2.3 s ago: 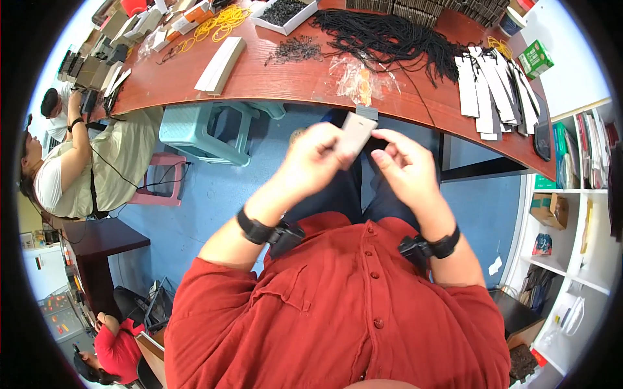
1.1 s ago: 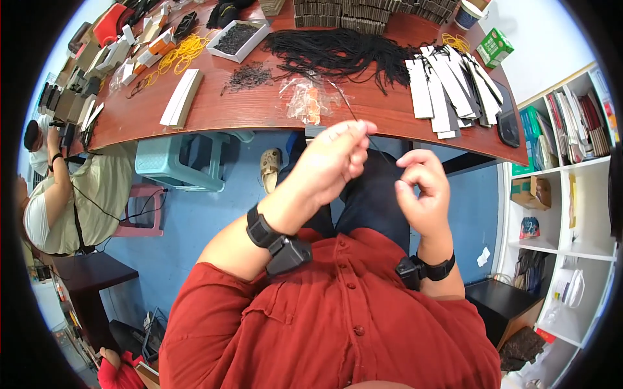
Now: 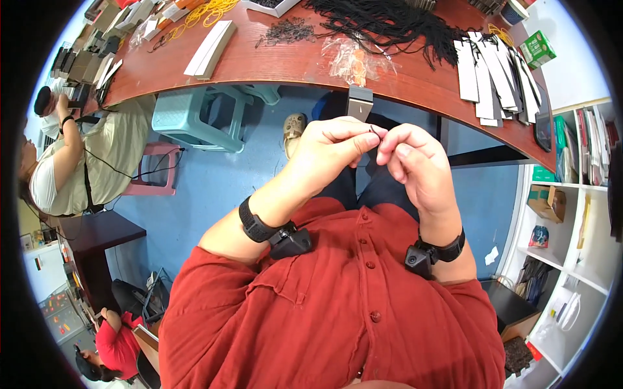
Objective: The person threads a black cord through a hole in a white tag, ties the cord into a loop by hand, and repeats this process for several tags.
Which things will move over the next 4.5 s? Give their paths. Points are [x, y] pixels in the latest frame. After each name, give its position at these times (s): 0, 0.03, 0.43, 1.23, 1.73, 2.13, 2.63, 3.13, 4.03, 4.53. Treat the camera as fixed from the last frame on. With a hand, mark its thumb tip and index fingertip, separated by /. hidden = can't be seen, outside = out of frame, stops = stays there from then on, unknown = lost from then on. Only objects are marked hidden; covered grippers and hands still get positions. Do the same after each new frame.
black cord: [374, 131] [373, 131] [375, 135] [380, 144] [375, 141] [383, 145] [384, 144] [384, 125] [379, 129] [386, 133]
left hand: [374, 139]/[382, 134] [373, 140]/[382, 134] [373, 143]/[378, 136] [302, 27]/[298, 24] [365, 142]/[369, 134] [308, 60]/[306, 55] [280, 37]/[274, 32] [368, 128]/[352, 120] [374, 134]/[375, 126] [380, 138]/[384, 130]
right hand: [401, 146]/[388, 145] [399, 146]/[386, 146] [390, 134]/[374, 134] [384, 144]/[377, 153] [378, 144]/[369, 153] [384, 146]/[386, 147] [384, 145]/[385, 149] [382, 133]/[391, 133] [384, 132]/[387, 131] [386, 134]/[381, 133]

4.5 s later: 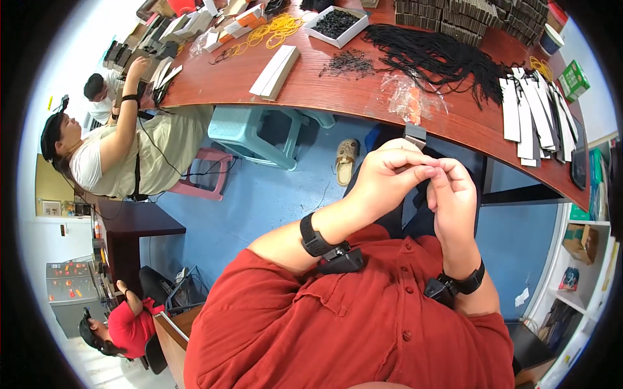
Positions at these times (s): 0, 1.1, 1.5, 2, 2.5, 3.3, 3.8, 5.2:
black cord: [435, 167] [406, 187] [407, 193] [408, 176] [413, 182] [420, 177] [417, 183] [416, 180]
left hand: [429, 171]/[433, 164] [410, 190]/[407, 194] [407, 199]/[405, 202] [404, 181]/[403, 182] [410, 183]/[409, 184] [410, 184]/[411, 178] [405, 179]/[406, 175] [408, 173]/[408, 176]
right hand: [435, 168]/[430, 167] [417, 179]/[419, 176] [414, 195]/[413, 192] [415, 182]/[416, 177] [420, 188]/[424, 185] [419, 181]/[424, 183] [424, 184]/[424, 184] [424, 185]/[422, 178]

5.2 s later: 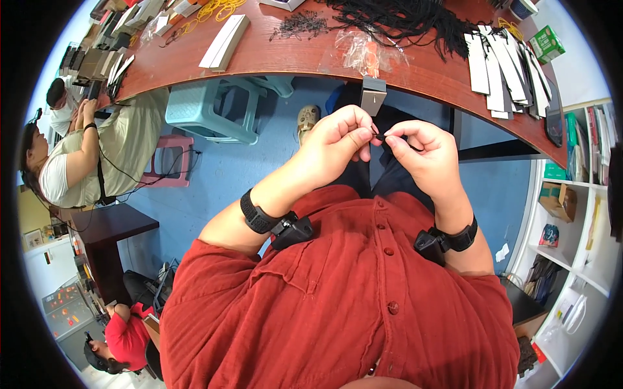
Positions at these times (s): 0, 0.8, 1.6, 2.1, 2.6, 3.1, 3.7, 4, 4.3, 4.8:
white and black paper tag: [372, 102] [372, 102] [372, 102] [373, 105] [376, 109] [375, 107] [380, 127] [349, 115] [357, 141] [369, 186]
black cord: [382, 137] [376, 143] [371, 124] [377, 107] [377, 102] [376, 101] [374, 112] [389, 140] [381, 156] [367, 140]
left hand: [371, 130]/[372, 133] [361, 145]/[361, 138] [365, 147]/[362, 142] [363, 123]/[364, 94] [362, 118]/[362, 101] [369, 113]/[367, 103] [371, 111]/[371, 112] [376, 144]/[384, 142] [375, 157]/[379, 146] [356, 114]/[354, 118]
right hand: [391, 142]/[388, 135] [381, 142]/[380, 145] [374, 114]/[370, 110] [386, 116]/[384, 101] [384, 119]/[382, 107] [383, 123]/[382, 124] [383, 131]/[390, 144] [384, 140]/[391, 150] [375, 154]/[377, 143] [372, 169]/[381, 168]

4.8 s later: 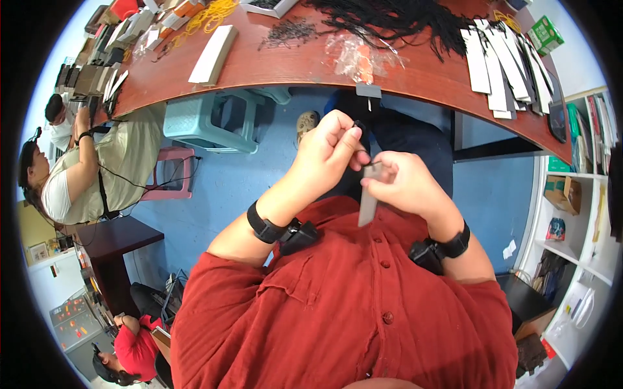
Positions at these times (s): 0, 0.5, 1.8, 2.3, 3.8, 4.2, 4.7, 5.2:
white and black paper tag: [369, 197] [509, 56] hidden hidden hidden hidden hidden hidden
white and black paper tag: hidden [220, 46] [367, 124] [367, 110] stops
black cord: hidden hidden hidden [399, 56] [405, 125] [392, 134] [384, 153] [378, 156]
stack of white tags: [213, 54] [221, 52] [217, 53] [224, 56] [235, 60] stops
left hand: [350, 125]/[349, 129] [214, 54]/[202, 42] [362, 121]/[359, 118] [228, 67]/[210, 49] [288, 106]/[298, 106] [349, 136]/[355, 124] [371, 150]/[376, 141] [371, 148]/[371, 145]
right hand: [371, 180]/[380, 178] [501, 57]/[515, 36] [376, 119]/[385, 123] [405, 53]/[410, 49] [520, 151]/[514, 171] [451, 143]/[427, 152] [404, 146]/[392, 163] [387, 155]/[384, 152]

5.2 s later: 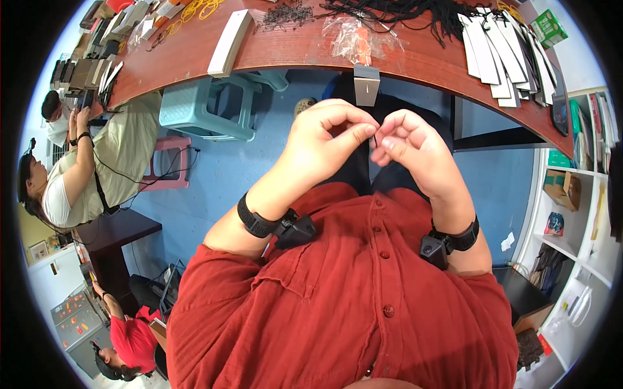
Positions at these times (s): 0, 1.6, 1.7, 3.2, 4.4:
black cord: [376, 139] [379, 135] [379, 136] [378, 150] [385, 114]
left hand: [369, 132]/[369, 128] [363, 132]/[365, 127] [364, 132]/[365, 127] [369, 142]/[368, 137] [273, 20]/[275, 18]
right hand: [385, 139]/[383, 136] [403, 138]/[391, 156] [403, 138]/[391, 156] [393, 128]/[386, 124] [388, 119]/[388, 121]

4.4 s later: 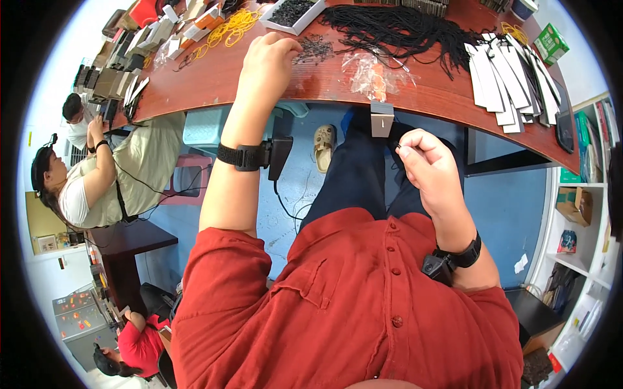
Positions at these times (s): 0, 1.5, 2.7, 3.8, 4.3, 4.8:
black cord: [399, 147] [397, 148] [392, 143] [381, 175] [388, 165] [386, 160]
left hand: [296, 52]/[298, 50] [383, 145]/[363, 149] [388, 148]/[391, 139] [387, 178]/[385, 183] [385, 171]/[385, 174] [386, 164]/[385, 164]
right hand: [401, 151]/[402, 153] [399, 148]/[404, 152] [396, 147]/[394, 147] [393, 174]/[390, 168] [395, 160]/[393, 161] [395, 167]/[394, 164]

